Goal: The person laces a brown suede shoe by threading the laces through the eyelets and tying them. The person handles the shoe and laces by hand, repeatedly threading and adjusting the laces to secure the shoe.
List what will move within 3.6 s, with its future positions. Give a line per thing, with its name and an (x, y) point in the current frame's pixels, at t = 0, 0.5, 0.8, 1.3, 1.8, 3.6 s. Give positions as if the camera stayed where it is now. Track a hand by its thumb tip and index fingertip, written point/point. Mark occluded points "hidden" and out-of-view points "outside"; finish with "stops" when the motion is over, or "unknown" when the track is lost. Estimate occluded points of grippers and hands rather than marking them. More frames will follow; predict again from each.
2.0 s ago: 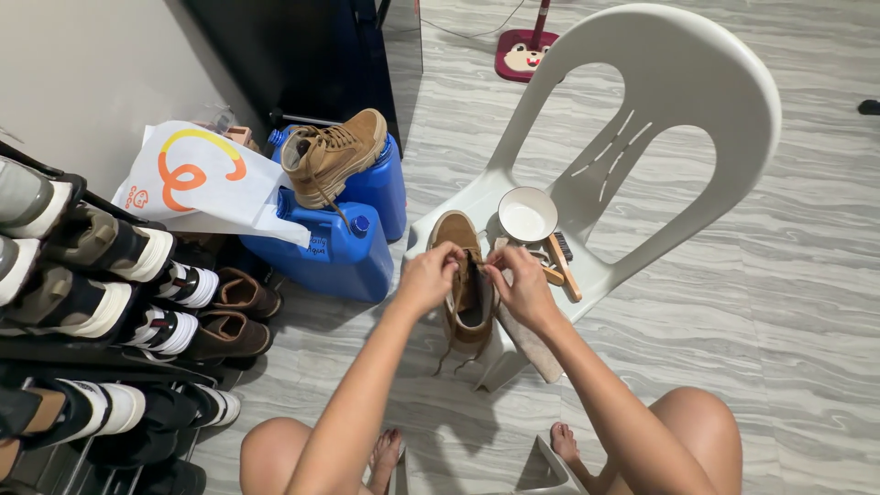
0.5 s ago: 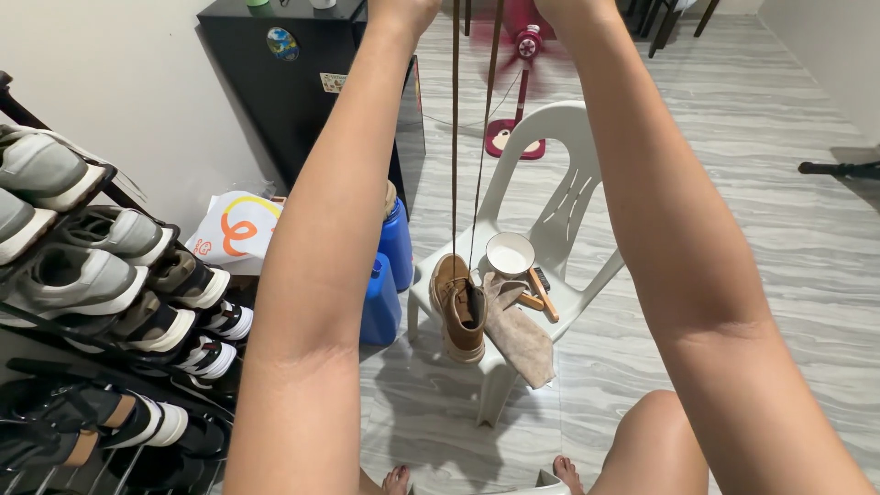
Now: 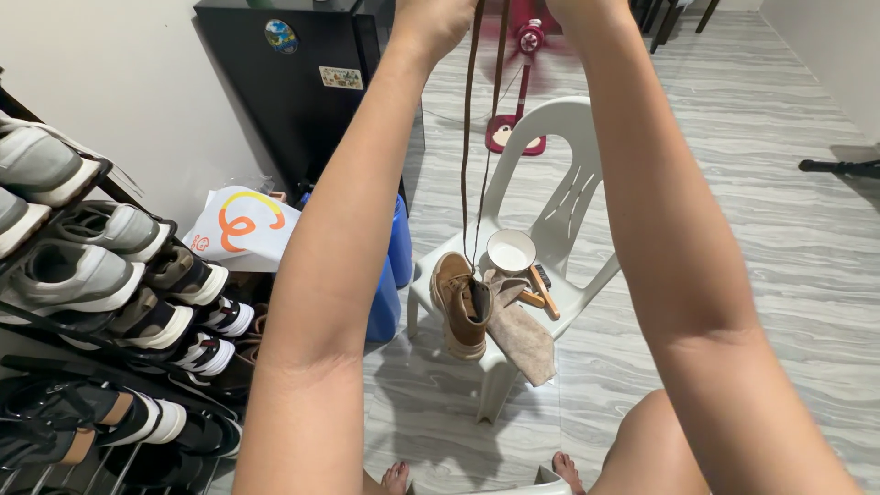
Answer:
brown suede boot: (459, 304) (459, 304) (459, 304) (452, 295) (451, 293) (456, 286)
brown shoelace: hidden (480, 229) (479, 268) (462, 266) (456, 272) (464, 218)

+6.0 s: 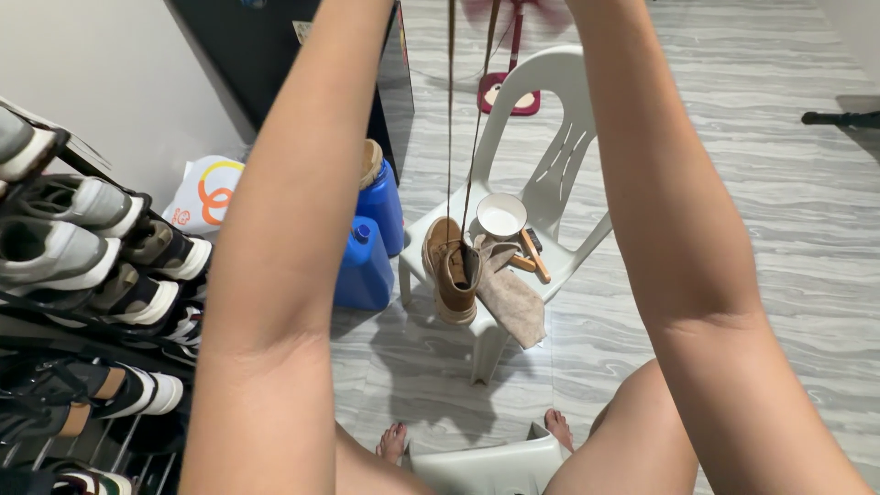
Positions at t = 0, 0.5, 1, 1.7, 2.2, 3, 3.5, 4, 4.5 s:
brown suede boot: (450, 269) (450, 269) (439, 255) (418, 226) (421, 235) (444, 266) (453, 272) stops
brown shoelace: (461, 165) (468, 260) (433, 255) (433, 255) (429, 248) (435, 249) (457, 252) stops
left hand: (361, 10)/(363, 37) (433, 251)/(424, 260) (433, 283)/(430, 266) (423, 276)/(409, 247) (425, 247)/(422, 244) (395, 234)/(380, 223) (444, 249)/(440, 246) (439, 250)/(438, 255) (448, 255)/(444, 261)

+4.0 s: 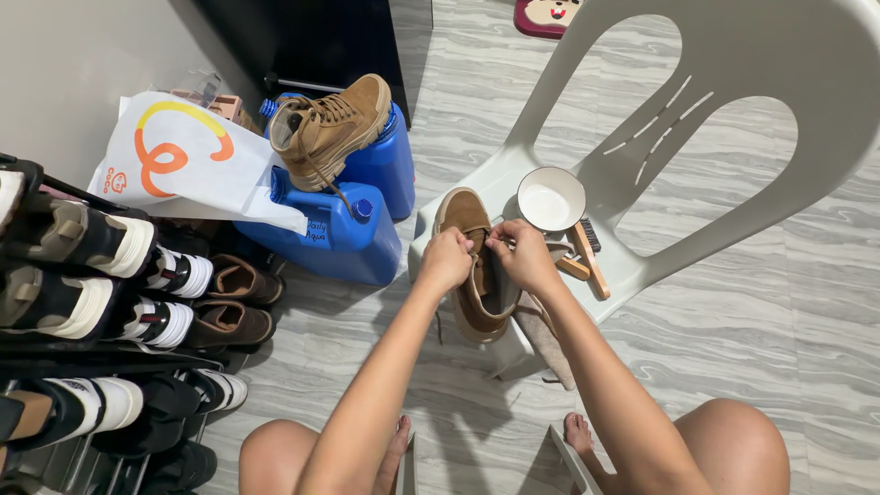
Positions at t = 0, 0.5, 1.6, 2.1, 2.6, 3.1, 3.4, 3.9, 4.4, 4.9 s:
brown suede boot: (477, 268) (479, 273) (482, 282) (483, 256) (480, 257) (479, 265) (475, 267) (459, 262) (460, 258) (463, 252)
brown shoelace: (478, 239) (481, 245) (498, 247) (508, 252) (554, 240) (586, 219) (598, 235) (483, 238) (470, 235) (488, 253)
left hand: (465, 242)/(463, 246) (476, 248)/(469, 254) (514, 185)/(515, 203) (589, 284)/(576, 279) (543, 264)/(509, 242) (478, 266)/(474, 255) (465, 277)/(472, 253) (447, 273)/(455, 244) (461, 270)/(438, 237) (486, 283)/(460, 257)
right hand: (489, 242)/(495, 239) (491, 252)/(497, 250) (502, 271)/(507, 262) (565, 245)/(550, 275) (609, 221)/(590, 235) (779, 205)/(766, 205) (818, 218)/(823, 201) (508, 221)/(492, 214) (478, 164)/(460, 157) (487, 264)/(494, 254)

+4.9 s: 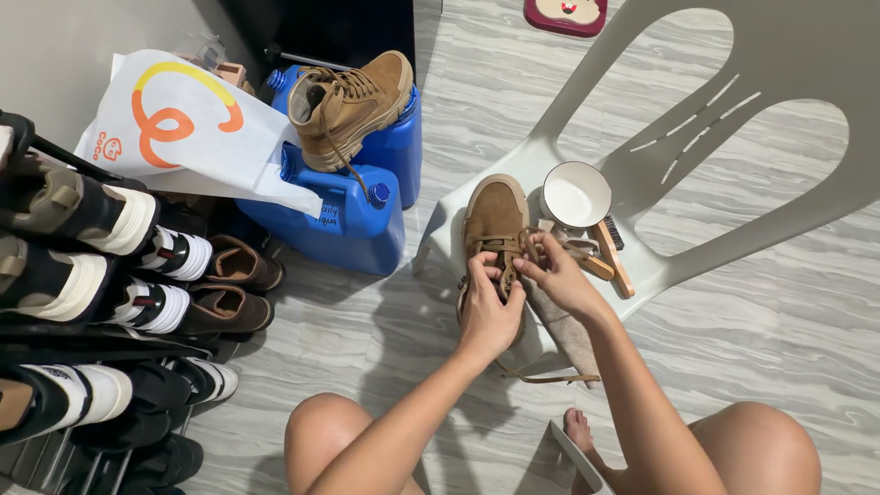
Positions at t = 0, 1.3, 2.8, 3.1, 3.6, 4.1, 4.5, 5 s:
brown suede boot: (495, 250) (502, 272) (505, 254) (499, 255) (504, 267) stops
brown shoelace: (512, 250) (527, 259) (646, 254) (653, 273) (602, 269) (587, 283) (582, 284) (579, 278)
left hand: (519, 284)/(492, 255) (503, 272)/(497, 246) (566, 274)/(534, 275) (546, 275)/(534, 262) (519, 287)/(502, 254) stops
right hand: (517, 262)/(523, 253) (530, 271)/(529, 266) (654, 224)/(647, 216) (672, 228)/(664, 216) (679, 235)/(657, 224) (629, 238)/(615, 222) (623, 236)/(605, 220) (602, 233)/(592, 222)

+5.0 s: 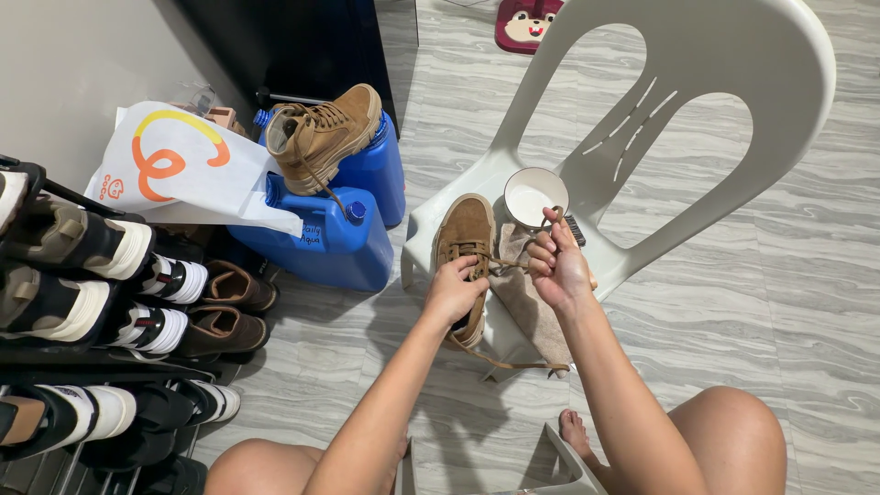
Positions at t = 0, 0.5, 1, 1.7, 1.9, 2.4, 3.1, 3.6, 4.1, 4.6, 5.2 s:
brown suede boot: (465, 265) (464, 264) (468, 273) (473, 276) (469, 277) (474, 249) (475, 248) (472, 248) (457, 249) (460, 255) (465, 261)
brown suede boot: (323, 138) (323, 138) (323, 138) (336, 131) (353, 136) (409, 227) (405, 240) (393, 247) (384, 235) (344, 155) (341, 144)
brown shoelace: (518, 260) (495, 260) (485, 254) (468, 221) stops
left hand: (486, 283)/(474, 258) (500, 281)/(488, 253) (447, 262)/(456, 246) (313, 173)/(302, 149) (336, 175)/(339, 168) (414, 290)/(415, 285) (418, 318)/(419, 307) (417, 326)/(418, 322) (400, 305)/(403, 298) (352, 188)/(343, 169) (347, 175)/(334, 139)
right hand: (557, 225)/(546, 215) (519, 255)/(512, 256) (487, 278)/(498, 272) (496, 297)/(493, 278) (494, 296)/(490, 273) (488, 273)/(484, 249) (485, 280)/(483, 256) (480, 283)/(477, 255) (469, 284)/(467, 250) (477, 284)/(479, 251) (489, 276)/(491, 247)

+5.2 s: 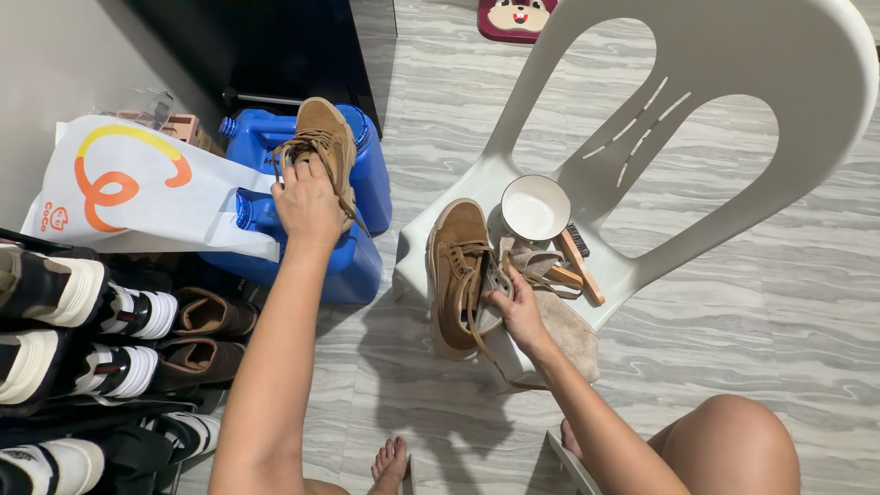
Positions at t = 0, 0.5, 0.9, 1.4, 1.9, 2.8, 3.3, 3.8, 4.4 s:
brown suede boot: (461, 278) (465, 258) (437, 259) (434, 278) (437, 280) (435, 281) (439, 282) (439, 283) (444, 276)
brown shoelace: (469, 257) (469, 257) (462, 279) (448, 269) (457, 279) (443, 264) (450, 261) (452, 263) (425, 453)
left hand: (330, 191)/(312, 153) (453, 308)/(424, 271) (420, 305)/(414, 282) (432, 308)/(428, 272) (436, 277)/(437, 256) (436, 280)/(438, 254) (448, 257)/(443, 250) (443, 255)/(442, 257) outside
right hand: (487, 294)/(488, 262) (478, 311)/(489, 274) (510, 283)/(504, 285) (478, 265)/(466, 259) (473, 273)/(470, 272) (459, 253)/(461, 248) (469, 249)/(462, 242) (461, 291)/(471, 277) (480, 283)/(480, 289)

